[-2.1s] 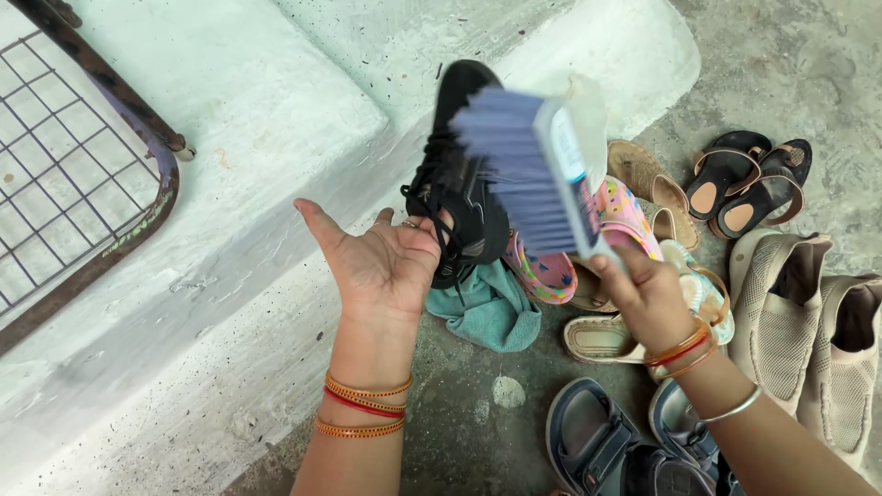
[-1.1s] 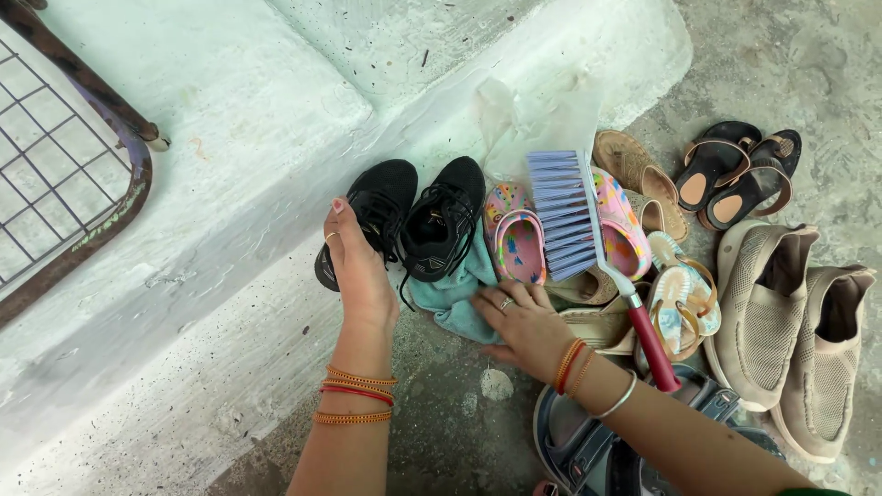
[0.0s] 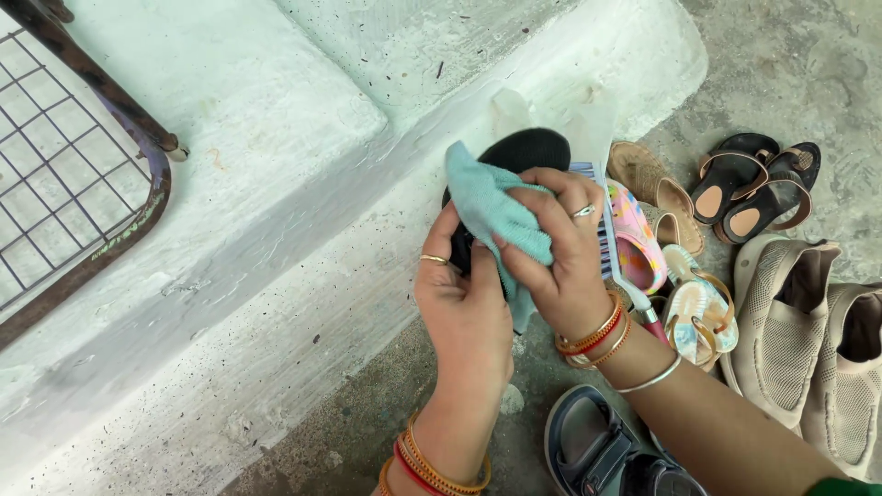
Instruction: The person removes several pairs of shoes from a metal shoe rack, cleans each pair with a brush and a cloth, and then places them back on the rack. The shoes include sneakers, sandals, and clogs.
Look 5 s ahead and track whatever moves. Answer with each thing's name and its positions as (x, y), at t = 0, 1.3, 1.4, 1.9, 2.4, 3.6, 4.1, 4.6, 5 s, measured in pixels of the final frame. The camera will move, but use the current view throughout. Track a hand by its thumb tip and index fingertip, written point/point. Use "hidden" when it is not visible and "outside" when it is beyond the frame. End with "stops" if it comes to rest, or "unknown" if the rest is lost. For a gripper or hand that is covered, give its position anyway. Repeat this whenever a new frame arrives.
black sneaker: (521, 158) (490, 234) (478, 225) (472, 243) (472, 243) (481, 203) (400, 209) (400, 264) (400, 264)
black sneaker: (463, 183) (463, 183) (463, 183) (463, 183) (463, 183) (463, 183) (463, 183) (463, 183) (468, 211)
teal cloth: (496, 220) (566, 236) (532, 216) (547, 216) (543, 213) (530, 230) (501, 302) (697, 245) (665, 263)
left hand: (486, 236)/(467, 198) (506, 264)/(448, 200) (502, 263)/(443, 195) (500, 262)/(444, 201) (512, 281)/(440, 214) (437, 246)/(423, 228) (373, 234)/(350, 209) (439, 231)/(378, 226) (501, 239)/(477, 243)
right hand: (504, 244)/(516, 195) (553, 170)/(567, 168) (525, 214)/(538, 203) (526, 191)/(546, 178) (503, 185)/(512, 170) (528, 219)/(542, 194) (489, 314)/(492, 293) (757, 203)/(739, 191) (713, 224)/(699, 209)

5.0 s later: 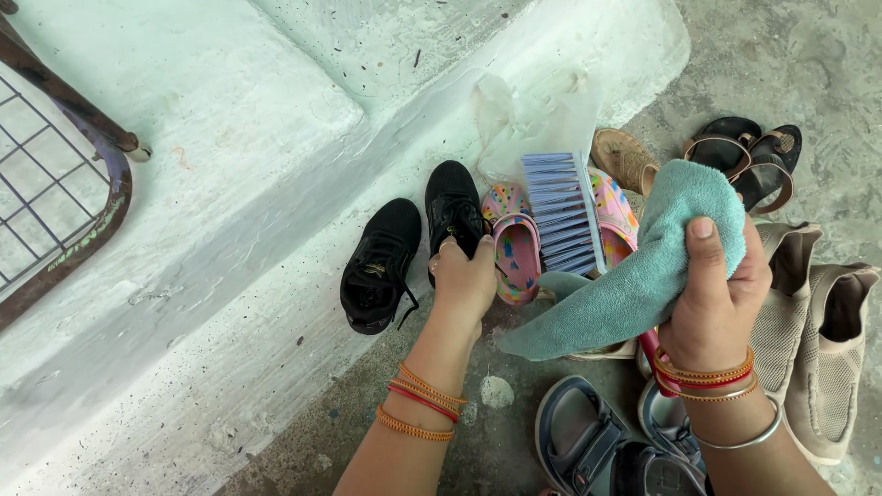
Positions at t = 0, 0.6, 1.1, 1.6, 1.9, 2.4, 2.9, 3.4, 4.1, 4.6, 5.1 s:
black sneaker: (453, 209) (460, 197) (455, 188) (504, 242) (492, 242) (516, 244) (552, 223) (494, 241) (464, 252) (471, 258) (453, 260)
teal cloth: (655, 262) (637, 263) (604, 284) (532, 178) (496, 225) (558, 209) (549, 158) (607, 175) (554, 219) (548, 277) (502, 352)
left hand: (488, 237)/(465, 240) (497, 214)/(420, 217) (437, 214)/(417, 210) (494, 254)/(473, 240) (483, 264)/(450, 240) (503, 268)/(438, 221) (509, 270)/(466, 212) (467, 250)/(395, 217) (488, 279)/(428, 229) (431, 281)/(421, 258) (438, 240)/(435, 239)
right hand: (704, 224)/(691, 207) (687, 235)/(672, 208) (637, 241)/(626, 228) (517, 170)/(541, 145) (481, 235)/(503, 205) (543, 133)/(560, 125) (586, 161)/(579, 141) (625, 134)/(612, 127) (553, 207)/(565, 190) (553, 260)/(578, 262) (493, 343)/(499, 305)

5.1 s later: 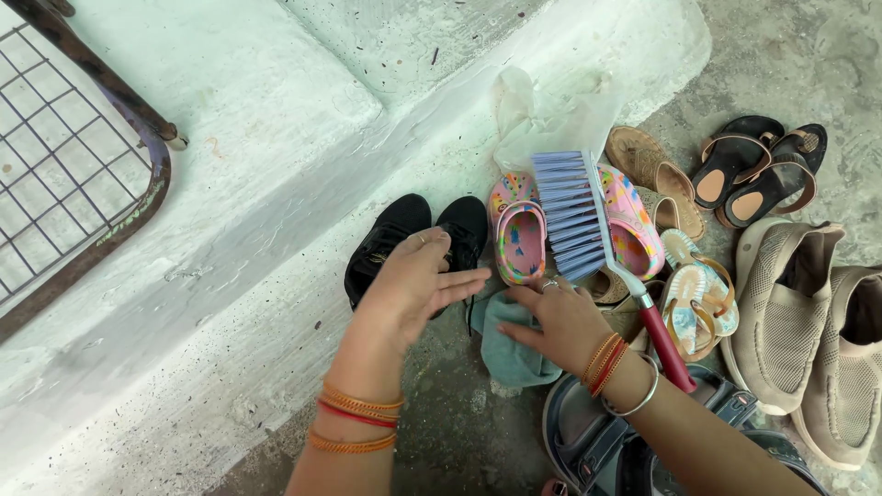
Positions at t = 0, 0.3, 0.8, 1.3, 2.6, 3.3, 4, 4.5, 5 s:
black sneaker: (384, 245) (384, 245) (385, 247) (389, 233) outside outside hidden hidden hidden
black sneaker: (462, 241) (462, 241) (440, 260) (439, 254) (504, 20) outside hidden hidden hidden
teal cloth: (513, 344) (547, 323) stops
left hand: (445, 235)/(443, 234) (354, 269)/(313, 261) (357, 271)/(347, 257) (377, 256)/(361, 248) (447, 115)/(384, 75) outside unknown
right hand: (502, 336)/(508, 298) (451, 315)/(463, 288) (432, 283)/(467, 263) (435, 280)/(464, 264) (536, 130)/(506, 127) outside/(508, 0) unknown

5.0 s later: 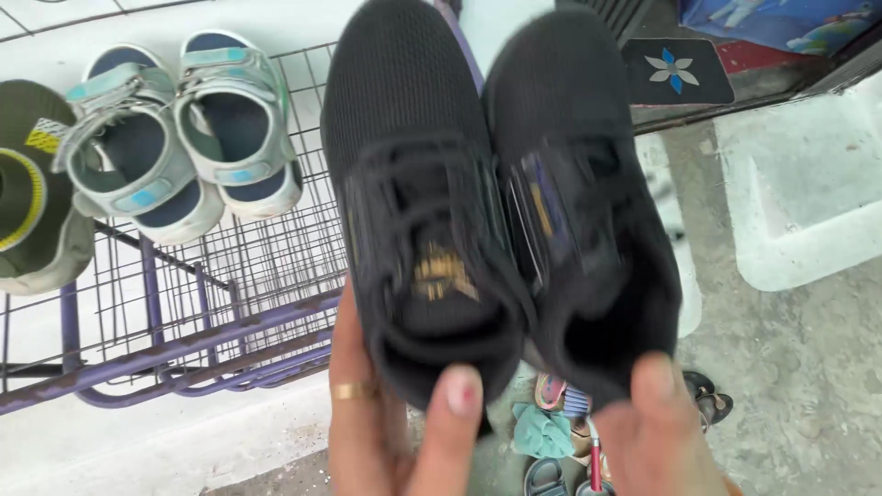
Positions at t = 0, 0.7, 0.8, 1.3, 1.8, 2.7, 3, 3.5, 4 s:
black sneaker: (420, 207) (323, 73) (326, 79) (330, 90) (317, 76) (335, 57) hidden hidden hidden
black sneaker: (586, 207) (413, 76) (411, 80) (428, 85) (426, 74) (393, 30) hidden hidden hidden
left hand: (441, 405)/(377, 312) (305, 58)/(296, 63) (301, 59)/(290, 63) (387, 135)/(259, 84) (377, 133)/(254, 87) (576, 325)/(591, 277) (621, 297)/(628, 270) (577, 273)/(583, 262) (534, 310)/(541, 304)
right hand: (629, 315)/(585, 269) (441, 28)/(418, 47) (443, 34)/(428, 33) (396, 120)/(436, 29) (399, 117)/(463, 26) (588, 313)/(601, 272) (628, 296)/(637, 263) (582, 275)/(586, 260) (538, 311)/(541, 303)

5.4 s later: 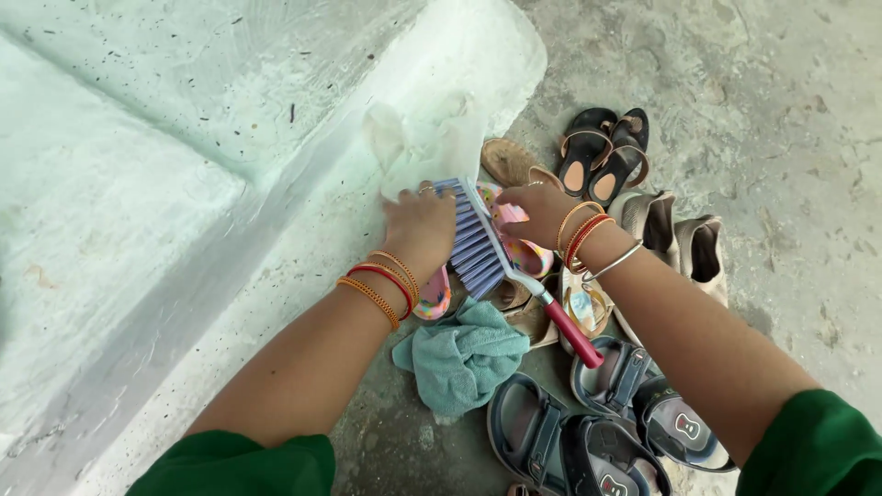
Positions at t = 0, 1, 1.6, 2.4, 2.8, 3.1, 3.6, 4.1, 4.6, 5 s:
blue-bristled brush with red handle: (485, 251) (552, 124) (498, 130) (416, 167) (456, 132) (453, 156) (457, 163) (437, 146) (420, 163) (438, 140)
pink patterned child's clog: (433, 282) (409, 268) (355, 237) (354, 238) (359, 235) (351, 224) (356, 211) (346, 211) (340, 223) (326, 225)
pink patterned child's clog: (521, 241) (521, 241) (491, 211) (410, 228) (426, 224) stops
left hand: (447, 219)/(448, 197) (398, 254)/(403, 236) (356, 240)/(359, 199) (341, 237)/(351, 207) (349, 231)/(352, 208) (369, 226)/(367, 243) (339, 202)/(359, 220) (331, 212)/(338, 217) (334, 231)/(341, 220) (346, 230)/(350, 220)
right hand: (499, 230)/(495, 201) (554, 177)/(566, 179) (508, 209)/(518, 186) (424, 216)/(432, 222) (469, 186)/(477, 170) (473, 198)/(470, 163) (472, 199)/(465, 167) (475, 214)/(460, 170) (468, 229)/(444, 193) (491, 217)/(475, 176)

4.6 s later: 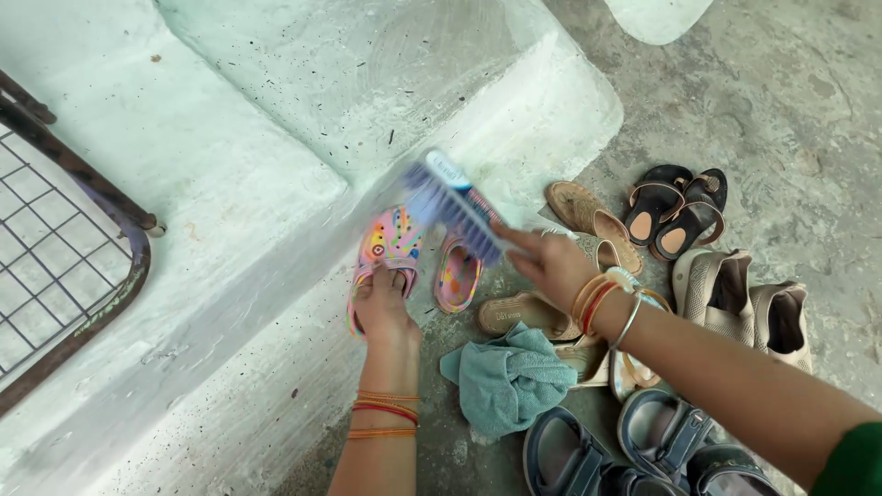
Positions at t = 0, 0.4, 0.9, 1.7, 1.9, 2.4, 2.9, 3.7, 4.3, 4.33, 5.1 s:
blue-bristled brush with red handle: (462, 209) (480, 189) (460, 211) (468, 180) (429, 251) (445, 211) (506, 198) (498, 197) (496, 194) (495, 196) (518, 178)
pink patterned child's clog: (387, 259) (372, 259) (389, 257) (424, 262) (411, 208) (386, 236) (382, 268) (390, 264) (378, 262) stops
pink patterned child's clog: (459, 269) (459, 269) (459, 269) (459, 269) (459, 269) (459, 269) (459, 269) (459, 269) (467, 231) (469, 232) (487, 215)
left hand: (380, 266)/(388, 256) (389, 265)/(395, 256) (396, 258)/(408, 260) (392, 267)/(398, 266) (379, 264)/(390, 257) (361, 260)/(376, 247) (364, 280)/(373, 272) (387, 278)/(381, 272) (469, 235)/(476, 237) (466, 233)/(477, 234) (464, 213)/(487, 220)
right hand: (503, 276)/(482, 239) (525, 266)/(513, 226) (514, 268)/(499, 231) (520, 252)/(502, 221) (511, 276)/(490, 242) (521, 293)/(508, 255) (551, 248)/(542, 219) (544, 249)/(534, 220) (545, 248)/(535, 219) (546, 248)/(535, 219) (567, 239)/(556, 208)

